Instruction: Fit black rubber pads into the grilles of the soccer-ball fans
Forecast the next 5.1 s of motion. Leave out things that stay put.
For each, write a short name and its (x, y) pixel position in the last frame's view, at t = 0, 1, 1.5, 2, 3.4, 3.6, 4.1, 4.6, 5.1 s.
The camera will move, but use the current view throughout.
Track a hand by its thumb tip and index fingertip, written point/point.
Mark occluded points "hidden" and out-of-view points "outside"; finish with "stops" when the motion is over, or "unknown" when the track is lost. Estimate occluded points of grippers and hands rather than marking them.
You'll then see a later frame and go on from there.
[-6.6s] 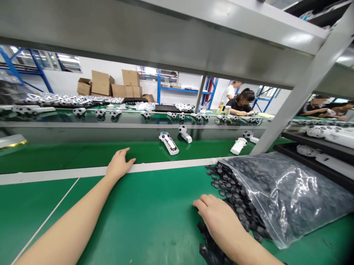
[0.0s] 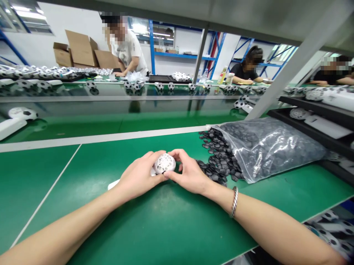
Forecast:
black pentagon rubber pad: hidden hidden hidden (175, 167) (166, 176) (164, 177) (159, 174) (155, 183) (154, 184)

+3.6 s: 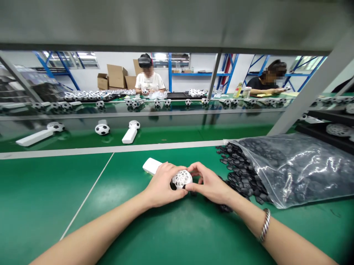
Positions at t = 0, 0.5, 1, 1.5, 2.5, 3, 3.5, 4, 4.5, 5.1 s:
white soccer-ball handheld fan: (176, 178) (177, 174) (179, 179) (180, 179) (180, 177) (182, 178) (179, 171) (185, 179) stops
black pentagon rubber pad: (185, 187) (180, 184) (176, 192) (176, 192) hidden hidden hidden hidden hidden hidden
black pentagon rubber pad: hidden hidden hidden (193, 182) (186, 191) (187, 194) (177, 184) (174, 190) hidden hidden
left hand: (187, 191)/(188, 171) (185, 192)/(183, 166) (179, 201)/(190, 176) (179, 201)/(190, 176) (185, 195)/(191, 177) (190, 203)/(193, 182) (181, 189)/(180, 171) (179, 198)/(186, 176) (181, 196)/(185, 176) (188, 193)/(187, 175)
right hand: (188, 184)/(190, 174) (193, 197)/(193, 193) (194, 183)/(193, 181) (196, 182)/(191, 180) (185, 191)/(188, 174) (202, 177)/(204, 172) (209, 177)/(208, 176) (194, 182)/(190, 179) (192, 187)/(188, 187) (187, 190)/(193, 185)

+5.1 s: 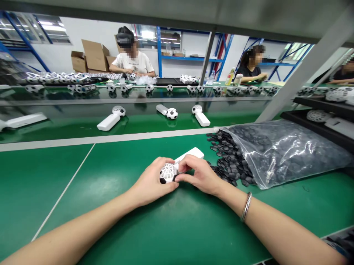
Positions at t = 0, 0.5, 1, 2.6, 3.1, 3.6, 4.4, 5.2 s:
white soccer-ball handheld fan: (174, 169) (175, 170) (159, 149) (221, 108) stops
white soccer-ball handheld fan: (20, 121) (20, 121) (20, 121) (20, 121) (59, 117) (91, 113) (148, 106) (169, 107)
left hand: (176, 183)/(176, 165) (176, 186)/(175, 165) (145, 141)/(149, 141) (89, 115)/(68, 118) unknown
right hand: (175, 180)/(181, 175) (178, 175)/(180, 166) (185, 165)/(179, 151) unknown

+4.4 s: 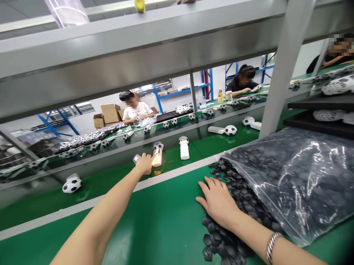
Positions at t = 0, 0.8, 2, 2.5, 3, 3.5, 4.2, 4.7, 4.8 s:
white soccer-ball handheld fan: (138, 159) (162, 154) (182, 211) (126, 264) (130, 256) (136, 244) (165, 218) (165, 221) (164, 221)
black pentagon rubber pad: hidden hidden hidden hidden hidden hidden (182, 210) (171, 217) (177, 221)
left hand: (153, 166)/(154, 160) (167, 162)/(166, 156) (159, 211)/(162, 191) outside/(141, 210) (153, 239)/(152, 206) (165, 218)/(159, 199) (184, 226)/(178, 195) (186, 225)/(177, 193) (184, 223)/(178, 194)
right hand: (199, 195)/(199, 183) (197, 196)/(199, 185) (197, 194)/(201, 192) (191, 202)/(193, 197) (208, 211)/(207, 206) (211, 211)/(207, 210) (190, 211)/(182, 210) (182, 225)/(172, 219) (182, 221)/(173, 208)

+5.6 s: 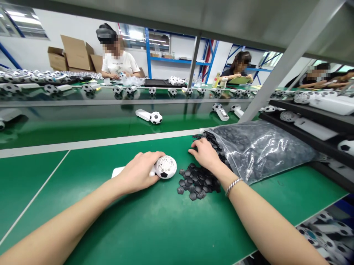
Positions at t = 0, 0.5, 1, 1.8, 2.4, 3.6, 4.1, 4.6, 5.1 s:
black pentagon rubber pad: (164, 175) (153, 171) (157, 167) (157, 167) hidden hidden hidden hidden hidden
left hand: (157, 174)/(166, 159) (159, 180)/(168, 153) (171, 181)/(167, 152) (171, 174)/(168, 154) (171, 181)/(168, 154) (174, 185)/(171, 165) (175, 181)/(171, 165) (173, 177)/(170, 164) (172, 178)/(168, 163)
right hand: (190, 150)/(191, 147) (179, 156)/(177, 156) (168, 172)/(164, 173) (169, 170)/(163, 155) (187, 148)/(189, 147) (170, 177)/(168, 177) (170, 177)/(171, 176) (169, 172)/(173, 175) (169, 173)/(171, 178)

